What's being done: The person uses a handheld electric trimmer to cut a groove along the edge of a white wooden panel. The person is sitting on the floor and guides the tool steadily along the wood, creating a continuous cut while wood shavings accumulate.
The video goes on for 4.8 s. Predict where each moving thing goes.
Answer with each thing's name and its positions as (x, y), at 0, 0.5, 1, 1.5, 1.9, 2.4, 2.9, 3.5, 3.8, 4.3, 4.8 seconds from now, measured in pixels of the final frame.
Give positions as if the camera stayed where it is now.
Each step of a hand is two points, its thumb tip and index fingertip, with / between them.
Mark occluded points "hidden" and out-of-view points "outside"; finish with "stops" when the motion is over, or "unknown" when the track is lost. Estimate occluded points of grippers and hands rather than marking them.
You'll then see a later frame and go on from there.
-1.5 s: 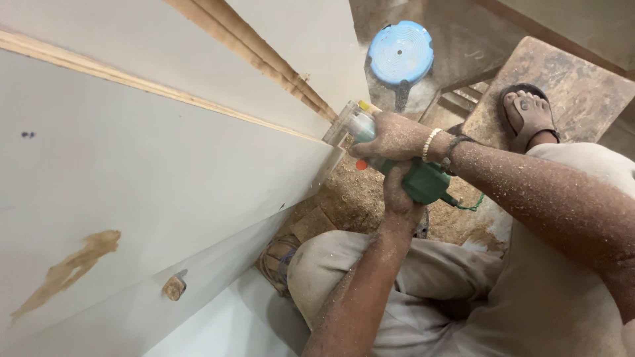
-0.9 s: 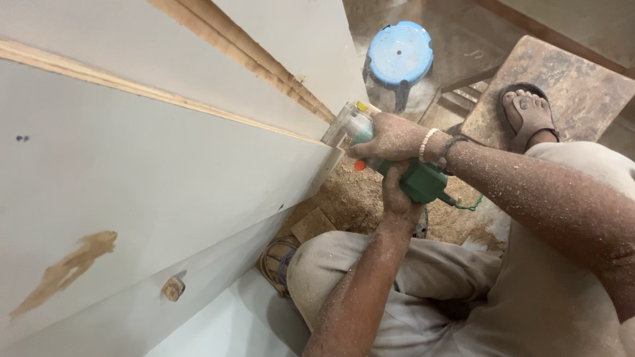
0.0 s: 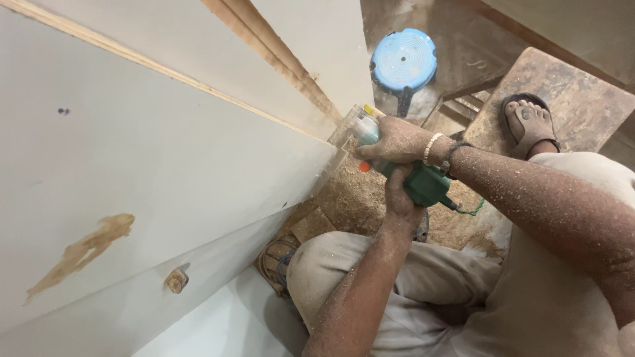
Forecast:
green electric trimmer: (396, 162) (395, 161) (396, 161) (396, 162) (396, 162) (395, 163) (454, 140) (508, 130) (505, 142) (417, 161) (393, 146)
dark power connector with blue wire: (422, 229) (422, 229) (422, 229) (422, 229) (422, 229) (422, 229) (407, 224) (411, 205) (433, 226) (444, 214) (444, 214)
left hand: (405, 163)/(416, 154) (405, 164)/(415, 155) (405, 162)/(415, 154) (405, 163)/(416, 156) (404, 163)/(415, 156) (404, 163)/(416, 155) (434, 208)/(401, 178) (417, 213)/(405, 203) (441, 237)/(427, 219) (414, 161)/(413, 132) (391, 138)/(389, 124)
right hand: (360, 156)/(373, 148) (359, 156)/(372, 145) (357, 156)/(372, 151) (359, 157)/(374, 148) (360, 156)/(372, 151) (362, 158)/(372, 138) (427, 119)/(428, 110) (492, 96)/(490, 78) (467, 124)/(467, 110) (393, 131)/(393, 128) (407, 174)/(412, 122)

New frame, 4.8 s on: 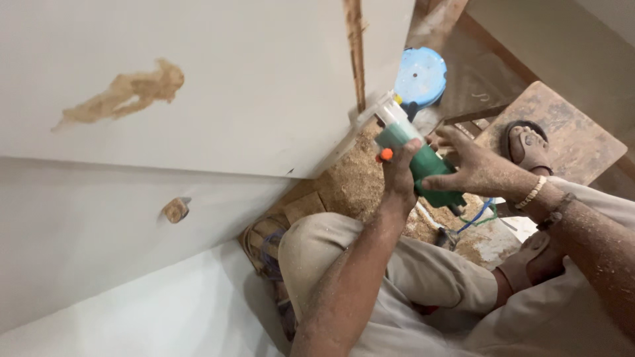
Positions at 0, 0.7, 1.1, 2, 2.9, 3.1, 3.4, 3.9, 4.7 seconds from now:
green electric trimmer: (416, 156) (408, 140) (405, 142) (408, 140) (406, 144) (406, 143) (406, 143) (406, 144) (411, 161)
left hand: (419, 145)/(415, 133) (408, 136)/(411, 127) (407, 133)/(409, 128) (408, 131)/(401, 130) (406, 131)/(399, 132) (405, 131)/(396, 135) (406, 131)/(395, 135) (407, 134)/(397, 137) (394, 142)/(402, 138)
right hand: (426, 187)/(437, 136) (415, 177)/(429, 129) (413, 179)/(421, 136) (418, 174)/(421, 135) (417, 177)/(423, 137) (416, 177)/(422, 138) (417, 176)/(422, 136) (417, 178)/(425, 138) (386, 132)/(395, 140)

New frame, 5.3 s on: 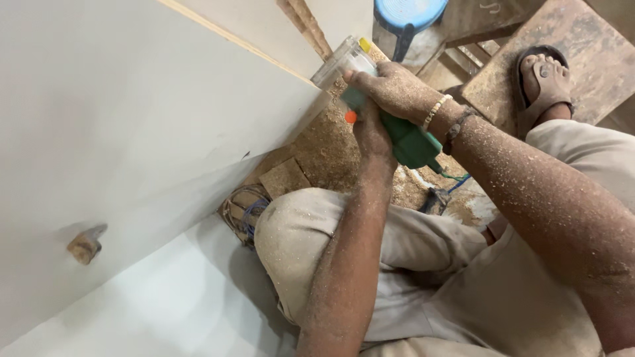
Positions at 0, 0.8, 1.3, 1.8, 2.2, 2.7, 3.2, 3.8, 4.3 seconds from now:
left hand: (366, 95)/(375, 92) (363, 97)/(374, 95) (364, 97)/(373, 97) (369, 91)/(378, 88) (373, 92)/(379, 90) stops

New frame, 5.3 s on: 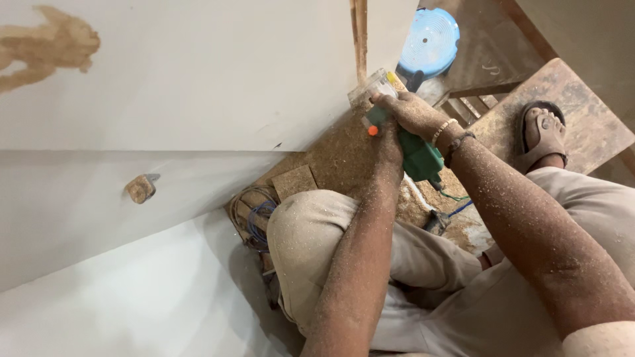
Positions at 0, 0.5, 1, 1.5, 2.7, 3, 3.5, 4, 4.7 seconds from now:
green electric trimmer: (401, 129) (400, 132) (394, 138) (395, 141) (388, 141) (385, 141) (388, 143) (385, 144) (443, 155)
left hand: (391, 115)/(388, 111) (387, 116)/(388, 115) (382, 121)/(383, 117) (383, 123)/(385, 118) (371, 127)/(385, 124) (368, 130)/(380, 126) (374, 130)/(385, 127) (378, 131)/(387, 131) (460, 144)/(450, 134)
right hand: (376, 98)/(379, 111) (379, 103)/(385, 113) (380, 104)/(387, 112) (379, 107)/(381, 112) (376, 106)/(379, 117) (376, 109)/(378, 120) (373, 107)/(382, 123) (373, 109)/(373, 121) (479, 99)/(451, 115)

